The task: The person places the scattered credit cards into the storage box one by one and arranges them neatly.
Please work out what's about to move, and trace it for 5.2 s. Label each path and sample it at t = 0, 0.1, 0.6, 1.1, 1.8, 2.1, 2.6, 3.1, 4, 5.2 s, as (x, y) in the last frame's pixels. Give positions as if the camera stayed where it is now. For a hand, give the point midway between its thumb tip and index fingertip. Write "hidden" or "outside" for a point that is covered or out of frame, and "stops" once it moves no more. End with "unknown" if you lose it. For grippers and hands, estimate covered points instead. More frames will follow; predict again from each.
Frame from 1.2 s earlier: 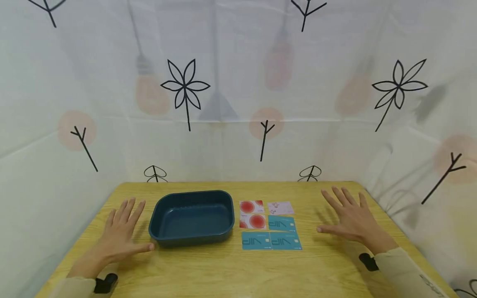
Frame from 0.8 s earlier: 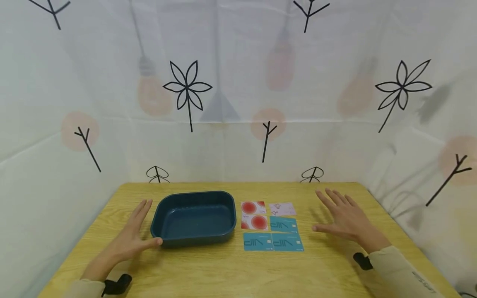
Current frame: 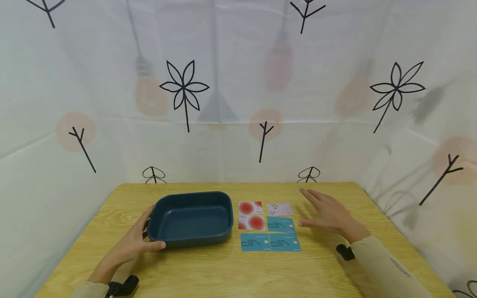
right hand: (307, 207) (305, 206) (297, 204) (289, 203) (288, 204) (289, 204) (290, 207) (288, 210) (289, 209) (285, 208)

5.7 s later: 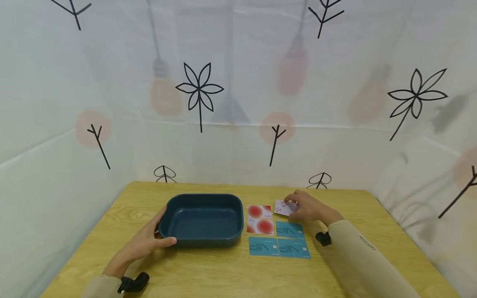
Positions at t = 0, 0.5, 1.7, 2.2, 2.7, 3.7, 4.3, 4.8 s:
pale pink floral card: (287, 209) (278, 202) (249, 196) (235, 198) (221, 198) (204, 204) (198, 207) (191, 211)
right hand: (293, 211) (284, 204) (255, 199) (241, 201) (227, 201) (210, 206) (203, 210) (197, 215)

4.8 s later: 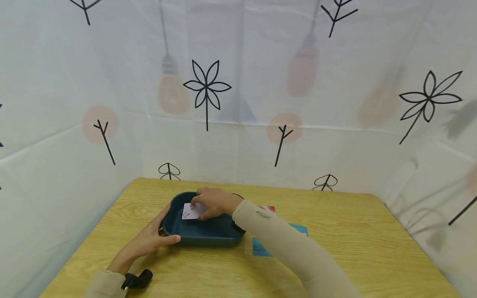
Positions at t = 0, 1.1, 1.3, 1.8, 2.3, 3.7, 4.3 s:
right hand: (201, 215) (199, 219) (200, 219) (200, 217) (203, 207) (242, 213) (263, 204)

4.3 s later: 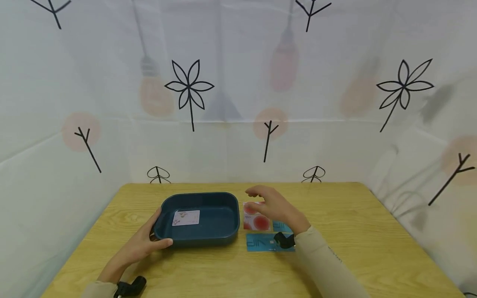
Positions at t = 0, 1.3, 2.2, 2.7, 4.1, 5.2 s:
right hand: (253, 200) (263, 209) (264, 209) (267, 206) stops

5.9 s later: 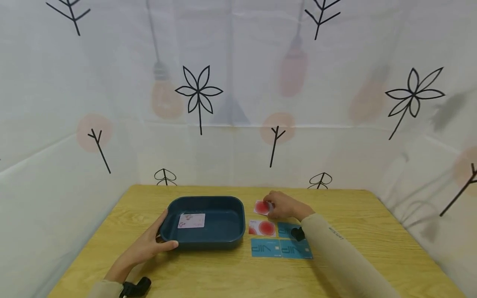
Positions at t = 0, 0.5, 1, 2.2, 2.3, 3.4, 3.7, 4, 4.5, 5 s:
white card with red circles: (265, 208) (269, 206) (267, 207) (260, 199) (258, 199) (232, 203) (228, 205) (226, 206) (224, 209) (223, 212)
right hand: (272, 210) (275, 209) (273, 210) (266, 202) (264, 202) (239, 206) (235, 208) (233, 209) (231, 211) (228, 214)

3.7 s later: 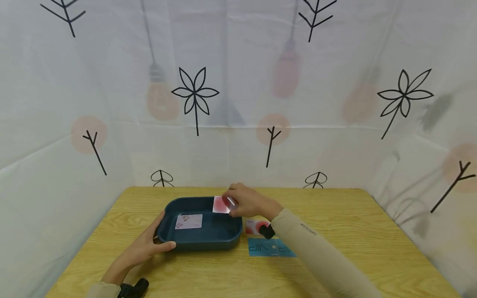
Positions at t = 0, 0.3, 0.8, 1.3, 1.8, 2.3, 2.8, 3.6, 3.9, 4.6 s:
white card with red circles: (225, 205) (223, 206) (221, 209) (220, 212) (217, 217) stops
right hand: (232, 208) (230, 209) (228, 211) (226, 214) (223, 219) (222, 221) (222, 222) (222, 221) (223, 216) (245, 209)

